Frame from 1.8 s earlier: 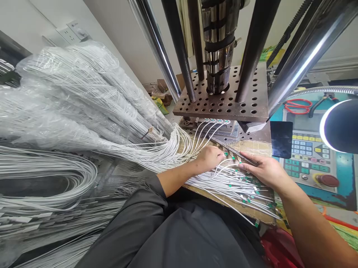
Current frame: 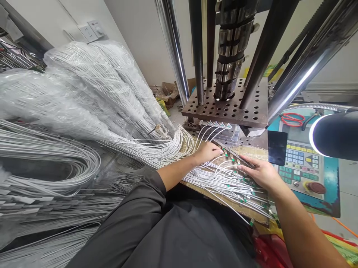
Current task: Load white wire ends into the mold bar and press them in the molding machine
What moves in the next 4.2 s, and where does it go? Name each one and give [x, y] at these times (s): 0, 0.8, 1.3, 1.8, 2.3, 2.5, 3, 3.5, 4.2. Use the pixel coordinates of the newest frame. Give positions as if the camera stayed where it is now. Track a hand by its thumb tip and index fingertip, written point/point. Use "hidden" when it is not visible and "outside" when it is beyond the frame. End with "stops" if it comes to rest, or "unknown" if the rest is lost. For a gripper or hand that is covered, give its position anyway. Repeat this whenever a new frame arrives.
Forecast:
left hand: [223, 153]/[223, 154] [218, 152]/[218, 157] [219, 152]/[217, 158] [219, 152]/[219, 157] [221, 152]/[221, 155] [223, 152]/[222, 155] [220, 151]/[220, 155] [217, 151]/[218, 156] [228, 157]/[220, 147]

